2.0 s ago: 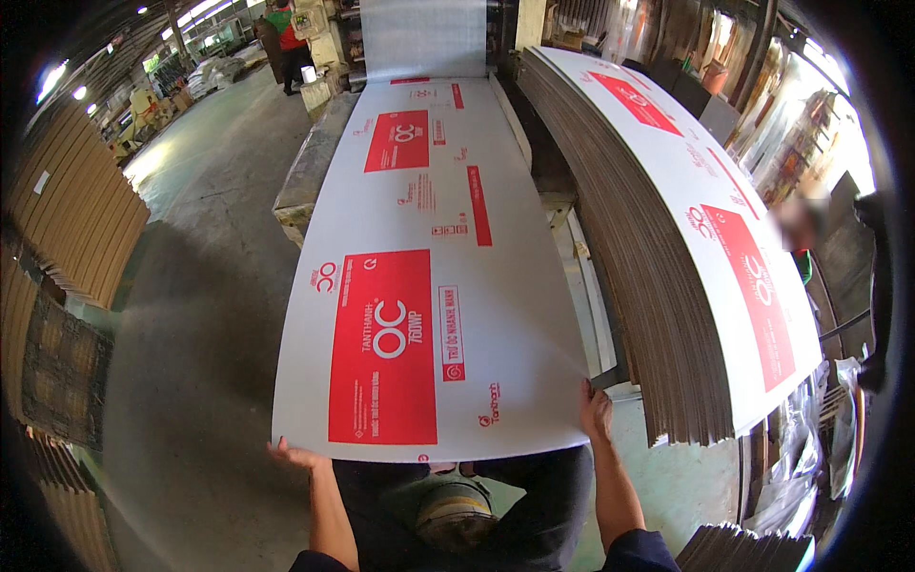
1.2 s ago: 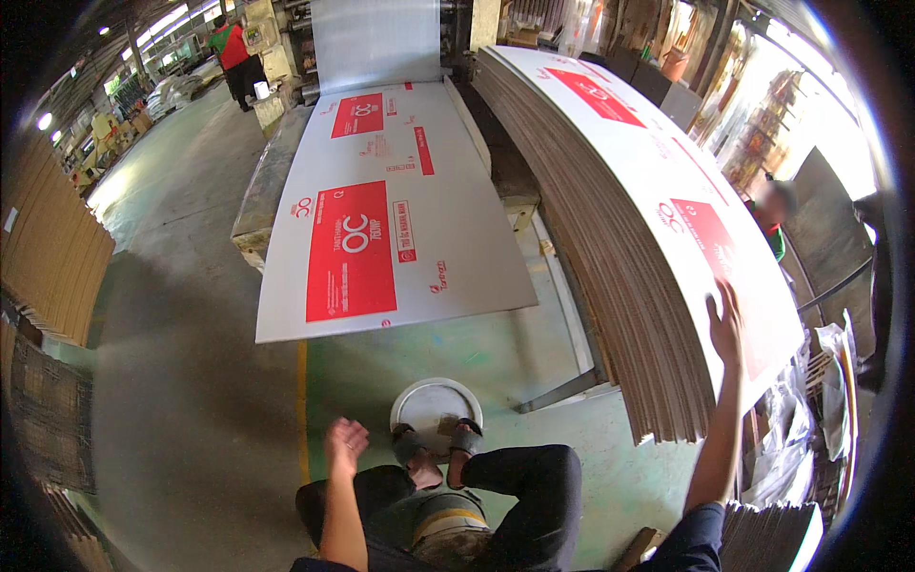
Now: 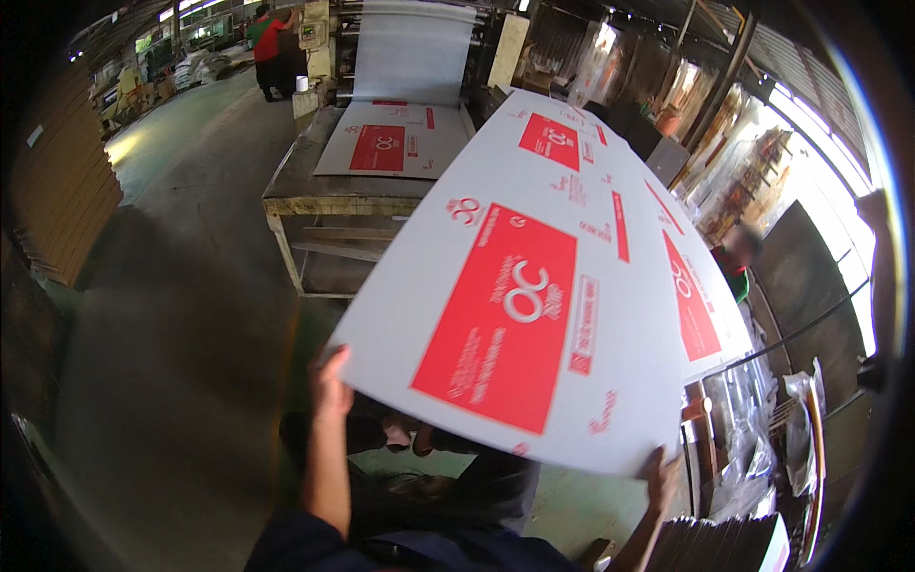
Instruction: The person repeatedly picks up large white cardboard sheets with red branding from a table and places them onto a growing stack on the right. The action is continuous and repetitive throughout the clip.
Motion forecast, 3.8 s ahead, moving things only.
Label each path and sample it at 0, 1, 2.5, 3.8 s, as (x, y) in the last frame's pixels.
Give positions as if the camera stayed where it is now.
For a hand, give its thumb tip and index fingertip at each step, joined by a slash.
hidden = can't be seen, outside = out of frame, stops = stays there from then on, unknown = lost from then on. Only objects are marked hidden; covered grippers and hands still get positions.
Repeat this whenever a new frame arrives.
white cardboard sheet with red print: (550, 214) (396, 265) (412, 159) (412, 159)
white cardboard sheet with red print: (675, 236) (675, 236) (675, 236) (542, 223)
left hand: (347, 352)/(349, 340) (219, 490)/(227, 476) (264, 308)/(265, 313) (337, 399)/(338, 377)
right hand: (658, 448)/(672, 448) (552, 470)/(545, 477) (548, 280)/(553, 272) (657, 479)/(662, 475)

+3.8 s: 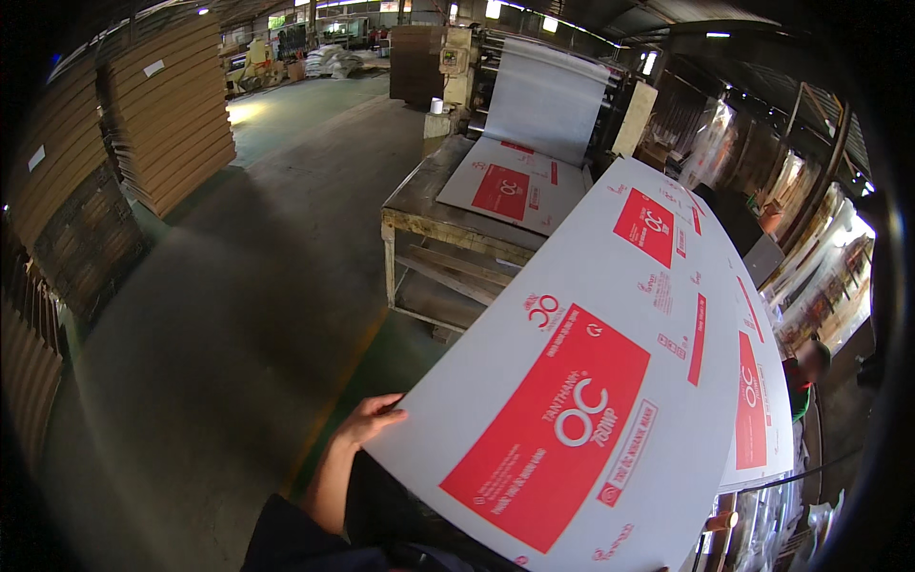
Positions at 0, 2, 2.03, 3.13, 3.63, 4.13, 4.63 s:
white cardboard sheet with red print: (636, 307) (534, 238) (534, 236) (517, 191) stops
white cardboard sheet with red print: (749, 322) (749, 322) (749, 322) (708, 286) (644, 331) (564, 287) (526, 313)
left hand: (408, 415)/(414, 396) (319, 358)/(326, 353) (323, 352)/(329, 348) (499, 459)/(502, 457) (432, 415)/(433, 401) (306, 406)/(299, 399) (273, 456)/(284, 445)
right hand: outside (593, 422)/(587, 435) (592, 416)/(587, 430) (686, 492)/(704, 470) (670, 549)/(690, 549) (598, 519)/(593, 531) (580, 515)/(584, 531)

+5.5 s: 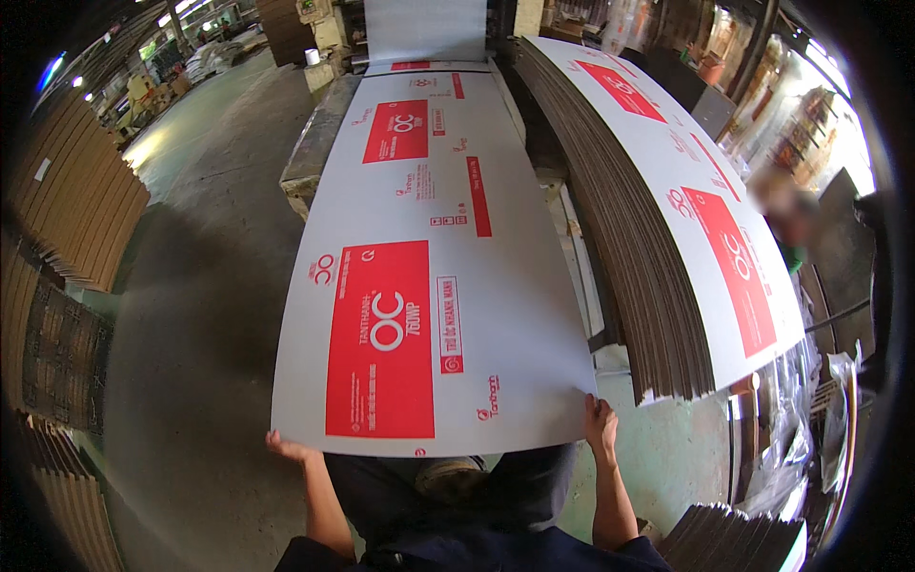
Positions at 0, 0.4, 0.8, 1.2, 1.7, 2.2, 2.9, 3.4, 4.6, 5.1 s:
white cardboard sheet with red print: (425, 207) (428, 148) (447, 107) (447, 107) (447, 107) (447, 107) (447, 107) (447, 107) hidden hidden
white cardboard sheet with red print: (676, 150) (676, 150) (676, 150) (676, 150) (682, 162) (696, 180) (542, 200) (389, 267) (448, 119) (448, 119)
left hand: (277, 431)/(271, 421) (283, 346)/(282, 344) (265, 291)/(264, 299) (444, 452)/(446, 455) (460, 505)/(448, 496) (407, 447)/(413, 440) (299, 402)/(295, 383) (264, 492)/(263, 483) (279, 320)/(282, 321) (460, 418)/(464, 412)
right hand: (590, 397)/(594, 412) (569, 310)/(571, 332) (570, 239)/(583, 232) (687, 361)/(719, 335) (702, 393)/(718, 370) (738, 386)/(739, 380) (643, 472)/(669, 470) (563, 449)/(590, 435) (571, 253)/(587, 239) (697, 384)/(722, 362)

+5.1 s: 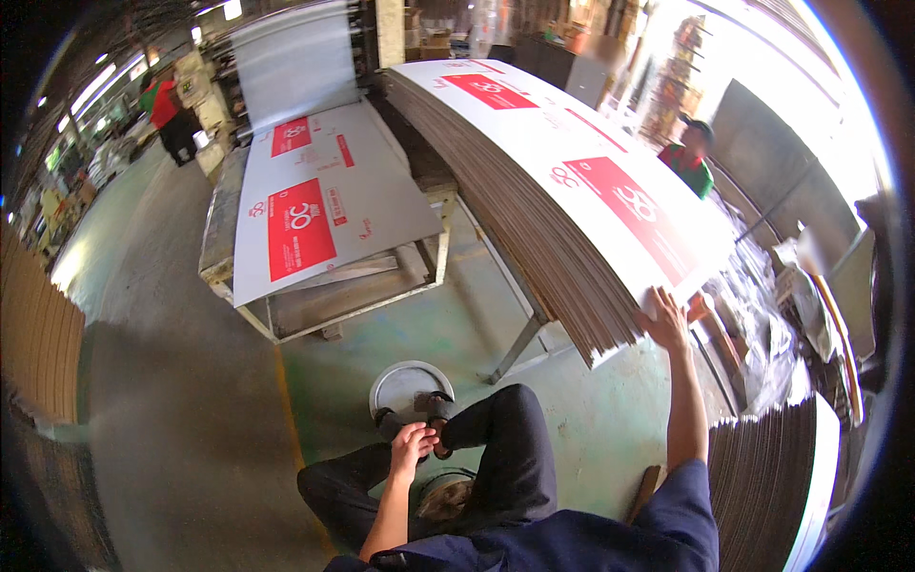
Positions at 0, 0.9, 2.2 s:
white cardboard sheet with red print: (550, 132) (533, 163) (348, 306)
left hand: (421, 431)/(424, 425) (465, 390)/(464, 376) outside/(299, 568)
right hand: (635, 318)/(653, 290) (583, 430)/(572, 422) (576, 437)/(586, 434)

